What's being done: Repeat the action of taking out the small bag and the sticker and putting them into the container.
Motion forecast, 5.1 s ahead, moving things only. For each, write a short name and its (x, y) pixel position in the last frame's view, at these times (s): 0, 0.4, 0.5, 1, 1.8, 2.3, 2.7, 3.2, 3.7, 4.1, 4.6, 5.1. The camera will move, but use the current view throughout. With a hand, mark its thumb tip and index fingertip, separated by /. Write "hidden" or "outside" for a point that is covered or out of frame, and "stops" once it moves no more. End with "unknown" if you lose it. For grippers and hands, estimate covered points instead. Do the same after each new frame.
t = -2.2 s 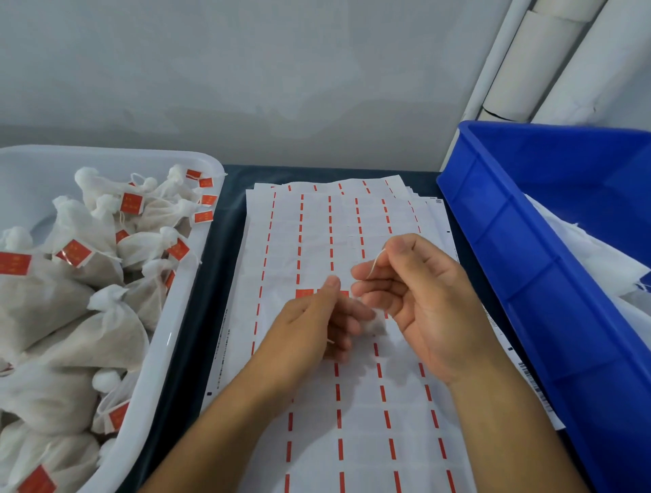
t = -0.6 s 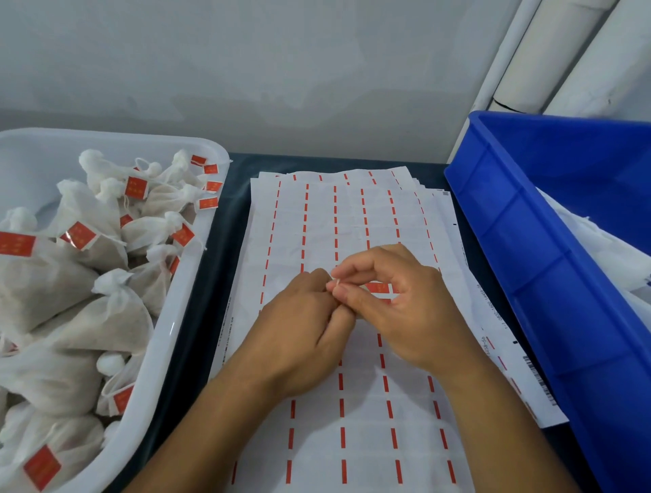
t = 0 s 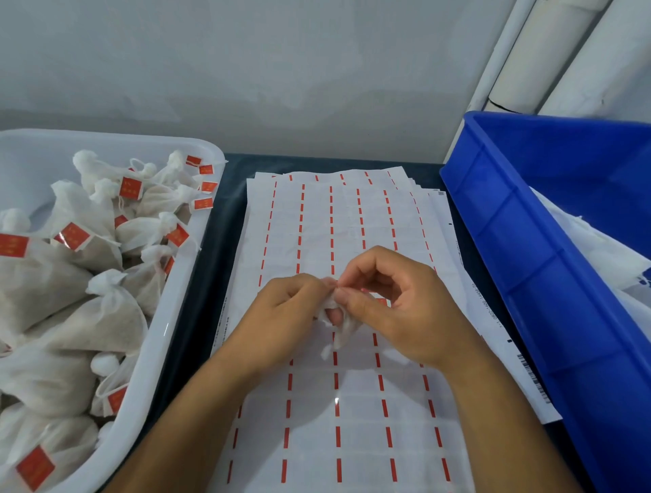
small white drawstring bag: (343, 325) (323, 320) (324, 321) (335, 310) (354, 295) (348, 294) (347, 307) (353, 310) (358, 316) (358, 306) (371, 313) (356, 317)
left hand: (325, 275)/(346, 318) (314, 267)/(338, 300) (310, 264)/(337, 290) (326, 274)/(349, 296) (344, 278)/(355, 279) (333, 270)/(341, 272) (335, 272)/(337, 278) (339, 289)/(337, 267) (348, 301)/(341, 290) (323, 278)/(325, 293) (358, 295)/(356, 279) (323, 271)/(333, 284)
right hand: (338, 295)/(337, 286) (329, 308)/(316, 286) (328, 310)/(315, 283) (336, 290)/(329, 276) (350, 261)/(343, 264) (347, 262)/(339, 270) (348, 270)/(333, 279) (351, 274)/(334, 288) (344, 284)/(343, 304) (349, 285)/(347, 284) (355, 280)/(344, 291) (331, 306)/(343, 285)

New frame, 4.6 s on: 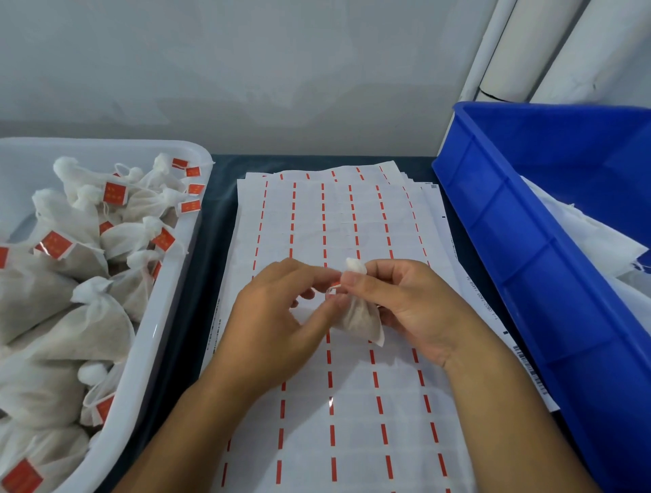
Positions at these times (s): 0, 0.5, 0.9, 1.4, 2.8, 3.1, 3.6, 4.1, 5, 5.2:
small white drawstring bag: (361, 310) (346, 315) (345, 315) (395, 270) (415, 269) (415, 269) (415, 269) (415, 269) (437, 271) (428, 278)
red sticker label: (324, 283) (324, 283) (324, 283) (324, 283) (318, 283) (318, 282) (319, 281) (387, 252) (519, 194) (515, 194)
white sheet of red stickers: (339, 334) (339, 334) (339, 334) (339, 334) (345, 321) (349, 321) (351, 320) (351, 322) (350, 336) (350, 336)
left hand: (348, 293)/(347, 276) (312, 270)/(323, 282) (289, 262)/(302, 279) (283, 285)/(250, 246) (307, 278)/(296, 254) (312, 279)/(305, 253) (310, 274)/(293, 245) (310, 278)/(274, 244) (439, 272)/(440, 222) (445, 262)/(449, 240)
right hand: (344, 278)/(335, 289) (320, 305)/(333, 283) (316, 311)/(326, 286) (388, 237)/(402, 233) (309, 289)/(316, 275) (319, 289)/(317, 290) (324, 276)/(324, 282) (328, 271)/(329, 282) (497, 206)/(502, 206) (495, 210)/(513, 210)

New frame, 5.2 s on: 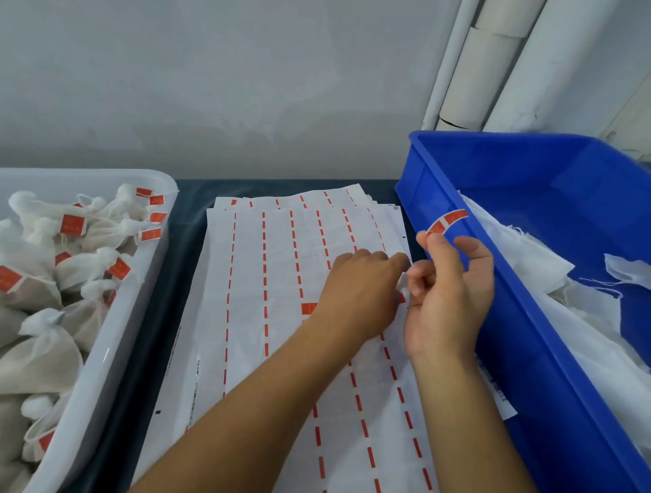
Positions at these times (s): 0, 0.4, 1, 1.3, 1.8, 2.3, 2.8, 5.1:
small white drawstring bag: (379, 298) (354, 317) (294, 325) (289, 338) (286, 351) (286, 351) (287, 356) outside
red sticker label: (447, 221) (419, 227) (332, 269) (318, 288) (303, 291) (296, 290) (299, 288) hidden
left hand: (401, 281)/(404, 260) (356, 279)/(347, 255) (302, 297)/(305, 281) (303, 300)/(305, 272) (301, 295)/(314, 278) (294, 289)/(286, 256) (300, 291)/(277, 246) unknown
right hand: (433, 234)/(451, 234) (410, 240)/(423, 230) (341, 276)/(328, 272) (324, 283)/(313, 280) (306, 292)/(319, 283) (307, 285)/(315, 274) (304, 286)/(304, 281) outside

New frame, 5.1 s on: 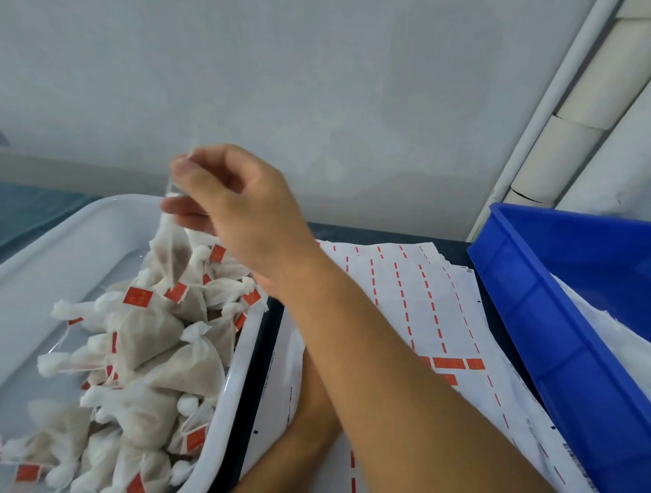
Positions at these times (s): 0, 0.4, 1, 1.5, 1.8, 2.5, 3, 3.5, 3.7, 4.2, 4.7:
small white drawstring bag: (170, 247) (67, 215) (160, 266) stops
small white drawstring bag: hidden hidden hidden hidden hidden (597, 263) (385, 318) (393, 363) (401, 374) (408, 385) (402, 373)
right hand: (180, 169)/(182, 172) (97, 170)/(95, 175) (375, 185)/(371, 173) (583, 302)/(598, 304) (586, 307)/(595, 301) (635, 240)/(622, 233) (401, 276)/(394, 288) (391, 330)/(382, 316) (400, 327)/(395, 324) (435, 317)/(426, 313) (469, 307)/(472, 297)

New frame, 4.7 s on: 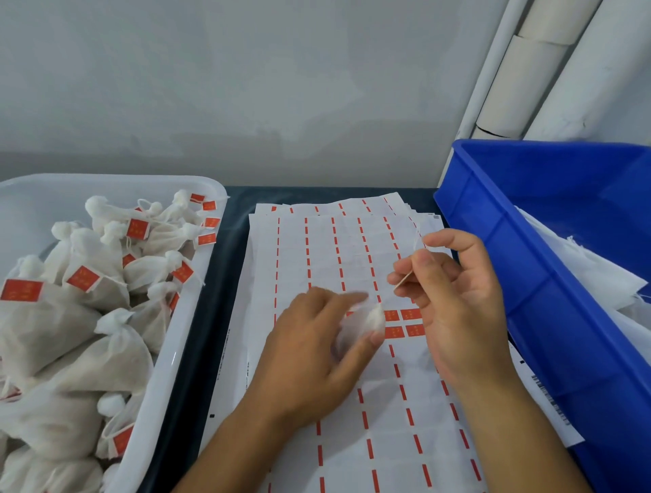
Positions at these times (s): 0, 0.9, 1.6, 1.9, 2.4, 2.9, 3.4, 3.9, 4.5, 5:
small white drawstring bag: (358, 330) (315, 279) (314, 279) (323, 284) (339, 323) (344, 339) (332, 342) (335, 329) (359, 311) (358, 316)
left hand: (384, 330)/(369, 314) (299, 274)/(333, 286) (311, 273)/(344, 283) (313, 279)/(336, 315) (357, 321)/(342, 363) (327, 297)/(340, 340) (320, 289)/(341, 328) (323, 278)/(360, 318) (360, 302)/(368, 295) (344, 292)/(348, 295)
right hand: (423, 249)/(425, 237) (337, 305)/(328, 299) (388, 269)/(384, 256) (365, 293)/(355, 282) (344, 303)/(339, 290) (346, 311)/(339, 293) (328, 331)/(317, 314) (339, 322)/(332, 302) (360, 287)/(353, 284) (361, 285)/(347, 291)

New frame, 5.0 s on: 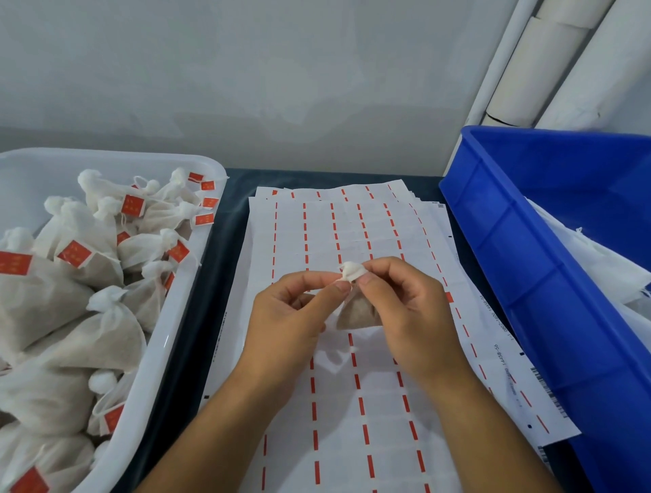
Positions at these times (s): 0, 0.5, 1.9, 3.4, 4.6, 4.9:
white sheet of red stickers: (354, 350) (354, 350) (354, 350) (354, 350) (366, 343) (363, 337)
small white drawstring bag: (357, 302) (367, 313) (359, 317) (409, 273) (408, 273) (399, 270)
left hand: (343, 277)/(347, 281) (343, 282)/(356, 292) (337, 290)/(330, 300) (291, 282)/(268, 250) (310, 303)/(308, 297) (314, 292)/(312, 291)
right hand: (361, 270)/(346, 276) (363, 277)/(339, 287) (350, 278)/(344, 282) (413, 249)/(414, 256) (395, 270)/(407, 258) (348, 313)/(363, 297)

